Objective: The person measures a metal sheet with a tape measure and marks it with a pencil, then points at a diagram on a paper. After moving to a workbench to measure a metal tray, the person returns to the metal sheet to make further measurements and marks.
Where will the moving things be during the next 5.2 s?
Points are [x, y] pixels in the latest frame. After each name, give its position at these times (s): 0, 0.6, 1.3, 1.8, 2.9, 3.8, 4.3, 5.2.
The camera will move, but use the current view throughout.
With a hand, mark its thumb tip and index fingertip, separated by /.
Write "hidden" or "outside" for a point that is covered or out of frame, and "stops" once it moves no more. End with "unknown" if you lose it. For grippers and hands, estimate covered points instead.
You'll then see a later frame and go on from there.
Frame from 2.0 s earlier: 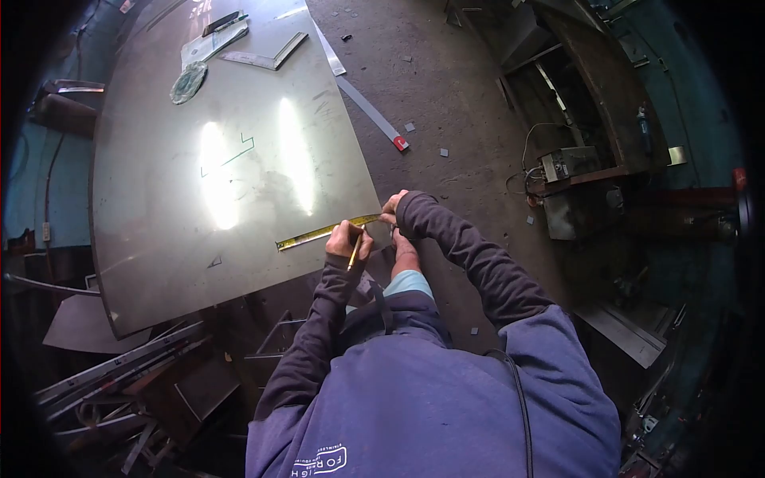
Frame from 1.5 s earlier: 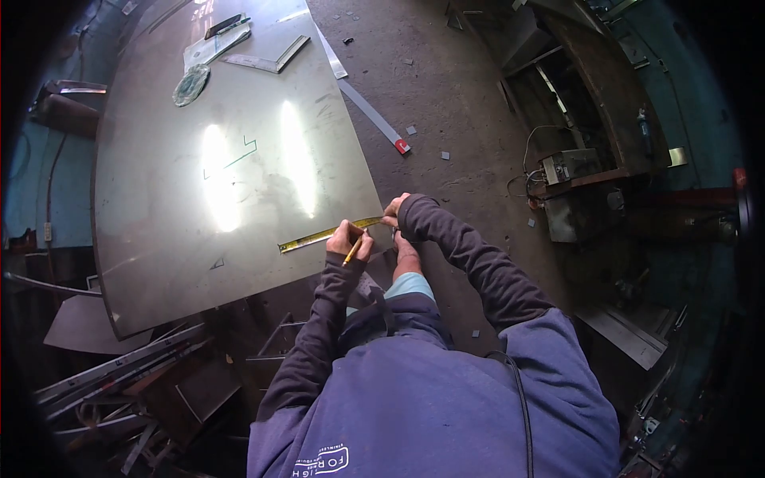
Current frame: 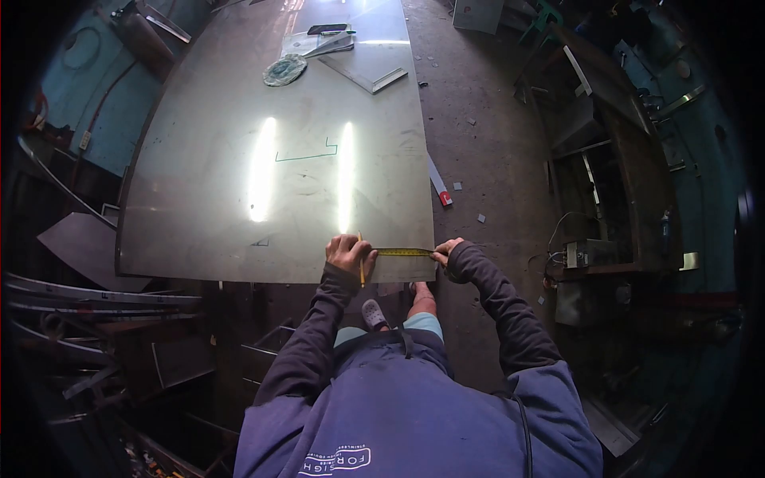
yellow tape measure with black case: [404, 252] [405, 252] [405, 252] [404, 252] [484, 225] [497, 79] [446, 32] hidden
yellow pencil: [361, 262] [361, 262] [361, 262] [362, 265] [363, 255] [380, 192] [345, 89] [313, 81]
left hand: [373, 253]/[367, 248] [373, 253]/[367, 248] [371, 251]/[367, 247] [372, 249]/[366, 246] [361, 234]/[352, 224] [378, 181]/[362, 180] [343, 85]/[327, 81] [307, 82]/[297, 81]
right hand: [433, 256]/[435, 253] [434, 255]/[436, 254] [432, 255]/[436, 253] [432, 253]/[436, 254] [499, 248]/[496, 255] [509, 93]/[506, 99] [429, 21]/[429, 12] [320, 43]/[305, 39]

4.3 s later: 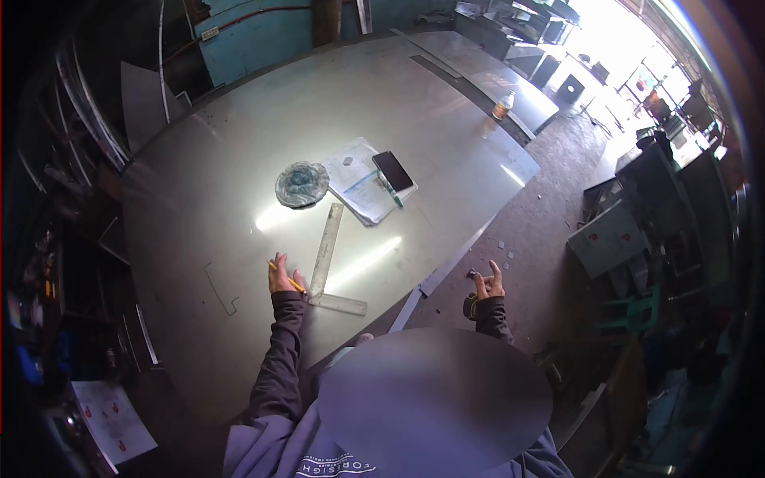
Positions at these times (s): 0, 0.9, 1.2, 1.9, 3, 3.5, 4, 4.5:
yellow tape measure with black case: [471, 307] hidden hidden [438, 203] stops
yellow pencil: [288, 278] [296, 230] [296, 223] stops
green and white marker: [390, 190] [390, 190] [390, 190] [390, 190] hidden [393, 200] [405, 209] [405, 209]
left hand: [294, 270]/[282, 256] [296, 222]/[286, 215] [295, 216]/[287, 211] stops
right hand: [475, 275]/[494, 261] [358, 187]/[353, 168] [351, 196]/[347, 172] [361, 185]/[347, 166] [384, 202]/[365, 181] [392, 208]/[379, 190] [393, 210]/[391, 180] [391, 211]/[395, 181]

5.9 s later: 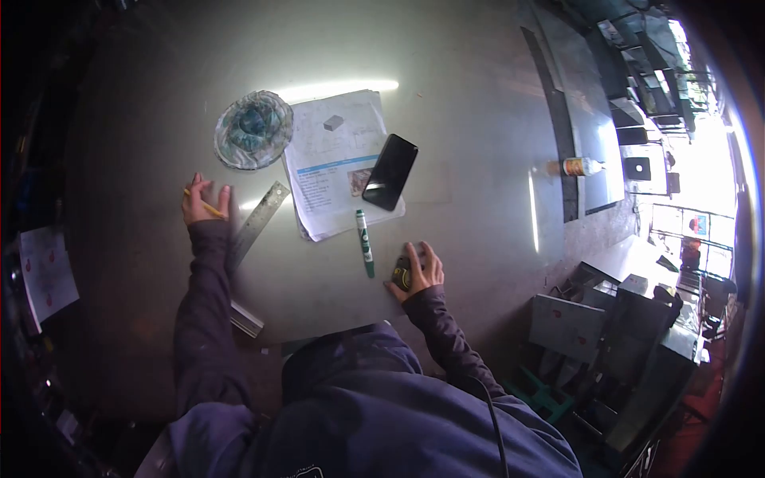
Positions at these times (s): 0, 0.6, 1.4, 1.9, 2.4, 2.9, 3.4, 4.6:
yellow tape measure with black case: [403, 274] [226, 369] [134, 338] [122, 346] [92, 383] [95, 378] [97, 310] [94, 308]
yellow pencil: [206, 206] [83, 337] hidden [50, 323] [92, 360] [62, 298] [75, 196] [92, 289]
right hand: [392, 282]/[413, 243] [230, 369]/[216, 352] [142, 336]/[128, 323] [123, 344]/[123, 334] [86, 379]/[94, 374] [103, 393]/[109, 389] [117, 364]/[126, 364] [116, 355]/[126, 357]

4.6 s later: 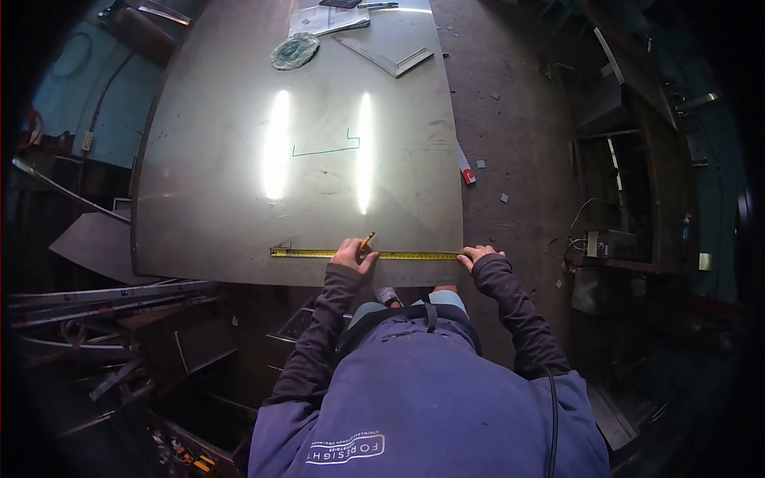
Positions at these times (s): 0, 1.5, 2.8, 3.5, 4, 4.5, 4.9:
yellow tape measure with black case: [388, 255] [394, 257] [390, 257] [385, 256] [383, 257] [373, 258] [388, 258]
yellow pencil: [365, 243] [364, 240] [417, 281] [416, 279] [415, 277] [393, 272] [364, 269]
left hand: [377, 253]/[364, 248] [375, 254]/[366, 251] [428, 270]/[421, 269] [429, 267]/[421, 266] [430, 269]/[422, 267] [410, 255]/[408, 253] [376, 259]/[372, 252]

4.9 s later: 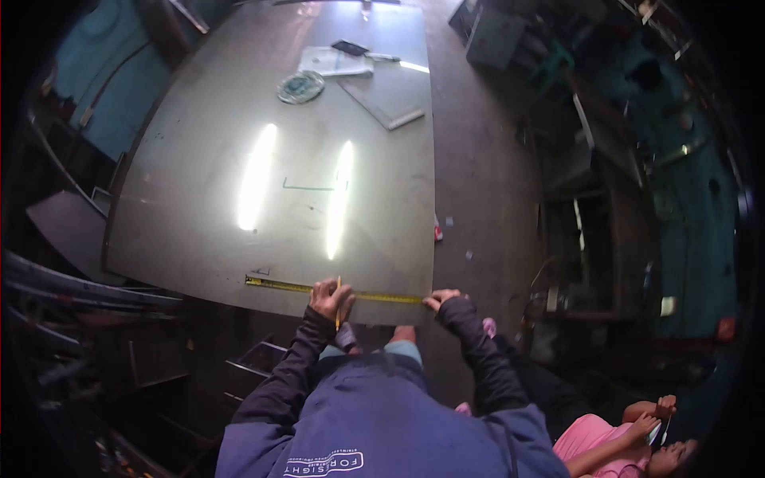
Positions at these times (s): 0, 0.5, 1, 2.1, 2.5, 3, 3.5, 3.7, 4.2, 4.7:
yellow tape measure with black case: [361, 296] [364, 296] [366, 295] [497, 185] [512, 127] [563, 125] [595, 114] [600, 118] [601, 130] [590, 123]
yellow pencil: [338, 304] [336, 304] [338, 303] [456, 217] [479, 139] [556, 124] [588, 107] [596, 106] [576, 111] [575, 84]
left hand: [350, 295]/[347, 288] [350, 298]/[345, 290] [349, 296]/[345, 289] [446, 200]/[447, 186] [486, 134]/[486, 130] [564, 129]/[562, 129] [597, 114]/[593, 117] [602, 113]/[600, 115] [578, 114]/[577, 114] [575, 87]/[579, 90]
right hand: [425, 300]/[432, 298] [425, 301]/[431, 298] [425, 301]/[431, 298] [523, 232]/[519, 240] [527, 168]/[522, 176] [555, 150]/[549, 153] [587, 140]/[581, 142] [585, 140]/[579, 141] [574, 118]/[571, 117] [561, 107]/[555, 106]

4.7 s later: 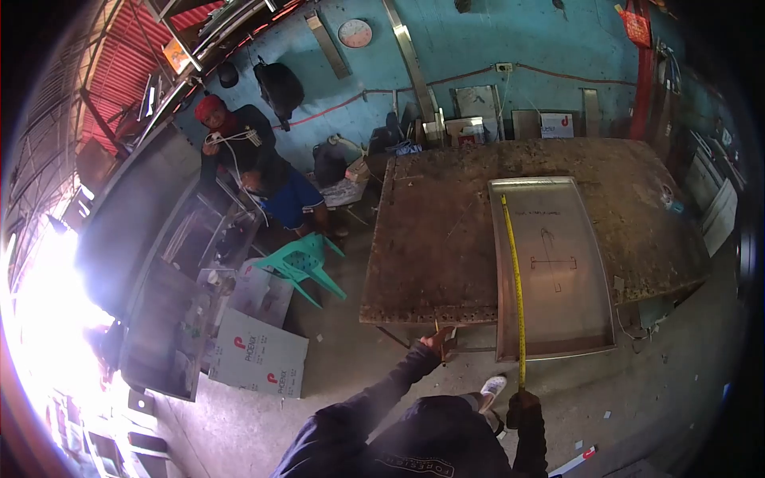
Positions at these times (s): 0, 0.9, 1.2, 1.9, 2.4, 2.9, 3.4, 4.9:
yellow tape measure with black case: [521, 311] [496, 294] [490, 295] [502, 283] [505, 286] [508, 298] [508, 298] [509, 285]
yellow pencil: [439, 338] [433, 278] [481, 283] [506, 271] [506, 275] [504, 277] [504, 277] [502, 259]
left hand: [453, 344]/[453, 330] [442, 280]/[446, 270] [488, 290]/[495, 280] [512, 278]/[509, 271] [513, 281]/[511, 273] [513, 281]/[513, 277] [513, 281]/[515, 276] [519, 258]/[525, 252]
right hand: [519, 391]/[513, 402] [484, 362]/[477, 372] [483, 362]/[475, 372] [500, 354]/[491, 367] [506, 358]/[500, 369] [506, 374]/[503, 381] stops

